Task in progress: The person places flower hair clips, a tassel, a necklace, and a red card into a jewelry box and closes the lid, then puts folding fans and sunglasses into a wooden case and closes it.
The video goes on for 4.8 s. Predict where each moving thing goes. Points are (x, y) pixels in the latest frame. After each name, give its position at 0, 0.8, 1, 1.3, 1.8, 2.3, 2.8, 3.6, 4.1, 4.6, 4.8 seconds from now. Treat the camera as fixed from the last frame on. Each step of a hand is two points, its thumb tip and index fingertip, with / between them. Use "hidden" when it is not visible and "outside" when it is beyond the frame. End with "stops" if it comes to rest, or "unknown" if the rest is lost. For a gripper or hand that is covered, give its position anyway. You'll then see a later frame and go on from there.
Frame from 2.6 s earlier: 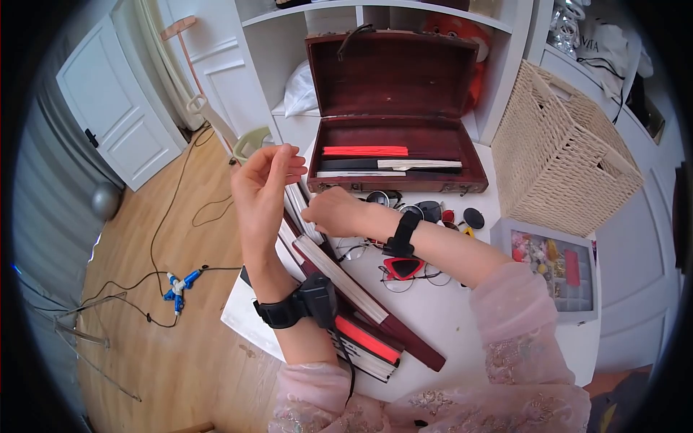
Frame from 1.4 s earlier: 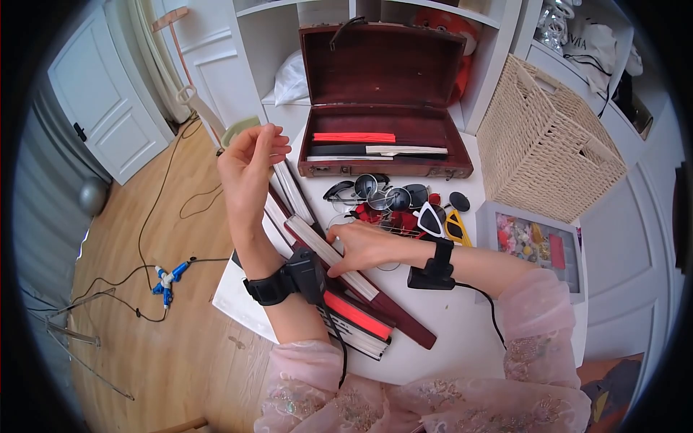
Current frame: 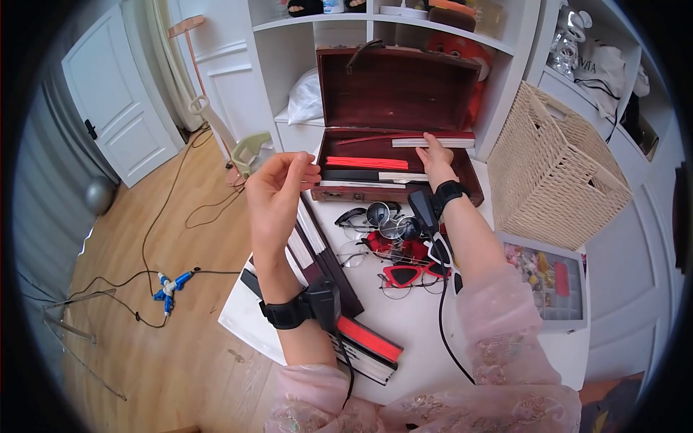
maroon and white folding fan: (406, 142) (393, 148) (392, 148) (392, 148) (393, 150) (394, 154) (394, 157) (393, 149) (397, 156) stops
left hand: (303, 154)/(311, 158) (303, 153)/(311, 158) (306, 154)/(314, 157) (310, 154)/(318, 157) (288, 158)/(296, 164) (293, 161)/(298, 168) (294, 162)/(299, 167) (300, 161)/(303, 169) (295, 162)/(300, 168) (298, 163)/(302, 169) (303, 164)/(307, 170)
right hand: (423, 131)/(428, 138) (421, 158)/(427, 152) (414, 159)/(418, 149) (421, 152)/(421, 143) (436, 155)/(432, 150) (441, 162)/(439, 151) (440, 165)/(439, 152) (444, 146)/(439, 143) (449, 153)/(450, 143) (447, 160)/(442, 154) (446, 158)/(441, 152)

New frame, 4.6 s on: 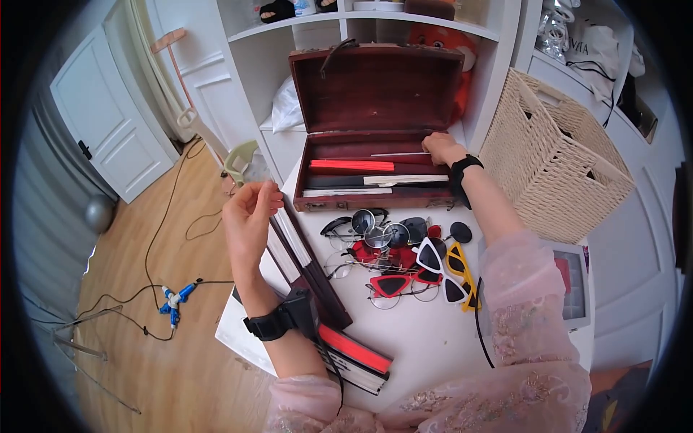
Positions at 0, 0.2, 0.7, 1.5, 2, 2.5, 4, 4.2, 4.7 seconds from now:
left hand: (269, 182)/(275, 187) (274, 182)/(280, 187) (275, 183)/(280, 189) (274, 183)/(279, 189) (271, 184)/(277, 190) (272, 184)/(278, 188) (293, 238)/(278, 243) (298, 236)/(281, 238) (314, 240)/(285, 244)
right hand: (436, 157)/(430, 152) (434, 156)/(429, 149) (424, 156)/(419, 146) (424, 153)/(421, 144) (422, 156)/(420, 144) (429, 160)/(425, 135) (550, 261)/(553, 234) stops

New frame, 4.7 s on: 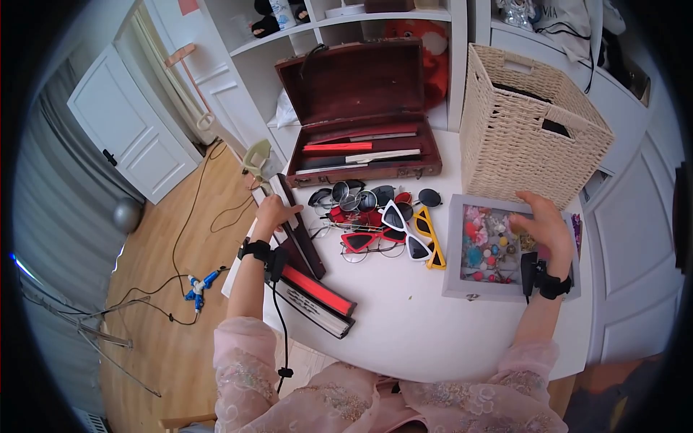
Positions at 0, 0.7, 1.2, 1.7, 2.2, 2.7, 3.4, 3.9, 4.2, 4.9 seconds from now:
dark brown and white folding fan: (295, 224) (293, 223) (280, 210) (310, 116) (370, 132) (369, 146) (367, 142) stops
left hand: (301, 208)/(279, 214) (298, 207)/(278, 215) (278, 187)/(277, 197) (323, 117)/(305, 112) (362, 138)/(364, 122) (365, 143)/(373, 137) (366, 137)/(374, 136) (358, 136)/(364, 134) (357, 136)/(358, 135) (342, 140)/(347, 131)

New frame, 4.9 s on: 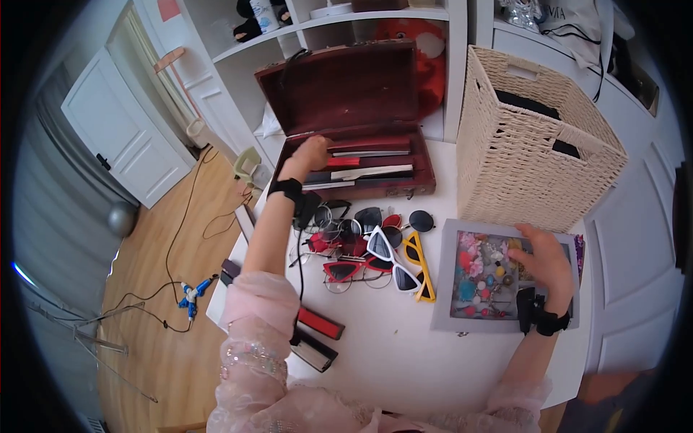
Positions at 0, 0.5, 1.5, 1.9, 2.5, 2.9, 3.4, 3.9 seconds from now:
burgundy and white folding fan: (249, 232) (249, 232) (260, 253) (248, 200) (332, 126) (343, 144) (361, 158) (363, 156)
left hand: (327, 155)/(333, 145) (253, 219)/(239, 229) (252, 216)/(250, 230) (237, 171)/(241, 175) (345, 127)/(333, 107) (347, 149)/(340, 129) (358, 167)/(355, 145) (352, 161)/(357, 158)

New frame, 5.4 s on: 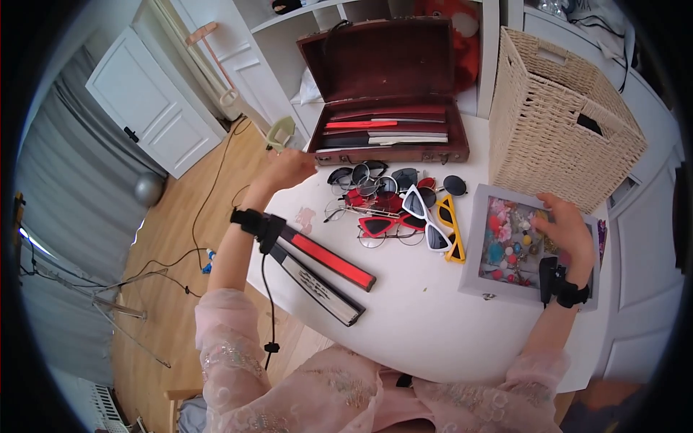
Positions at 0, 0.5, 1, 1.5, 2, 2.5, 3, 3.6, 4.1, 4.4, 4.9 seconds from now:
red folding fan with dark ribs: (313, 250) (313, 250) (313, 250) (313, 250) (313, 250) (313, 250) (313, 250) (316, 252) (335, 238) (353, 245) (383, 127)
left hand: (313, 173)/(310, 172) (366, 140)/(366, 142) (371, 145)/(369, 135) (376, 148)/(367, 137) (365, 145)/(366, 139) (353, 142)/(363, 141) (330, 141)/(329, 139) (309, 263)/(318, 244) (325, 248)/(330, 231) (344, 255)/(349, 238) (360, 136)/(362, 118)

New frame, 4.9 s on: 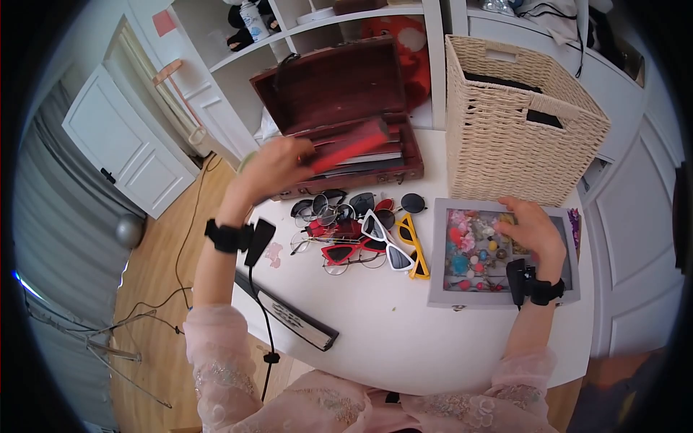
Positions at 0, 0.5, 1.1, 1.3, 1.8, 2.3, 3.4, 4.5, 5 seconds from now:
red folding fan with dark ribs: (315, 165) (358, 140) (352, 141) (352, 142) (353, 142) (351, 146) (345, 153) hidden hidden
black and white calligraphy fan: (279, 311) (279, 311) (279, 311) (279, 311) (279, 311) (279, 311) (279, 311) (335, 159) (349, 166)
left hand: (308, 171)/(309, 153) (347, 152)/(348, 137) (342, 162)/(345, 152) (342, 160)/(345, 155) (344, 163)/(351, 153) (356, 159)/(360, 150) (295, 224)/(298, 219) (342, 168)/(347, 145) (354, 171)/(357, 155)

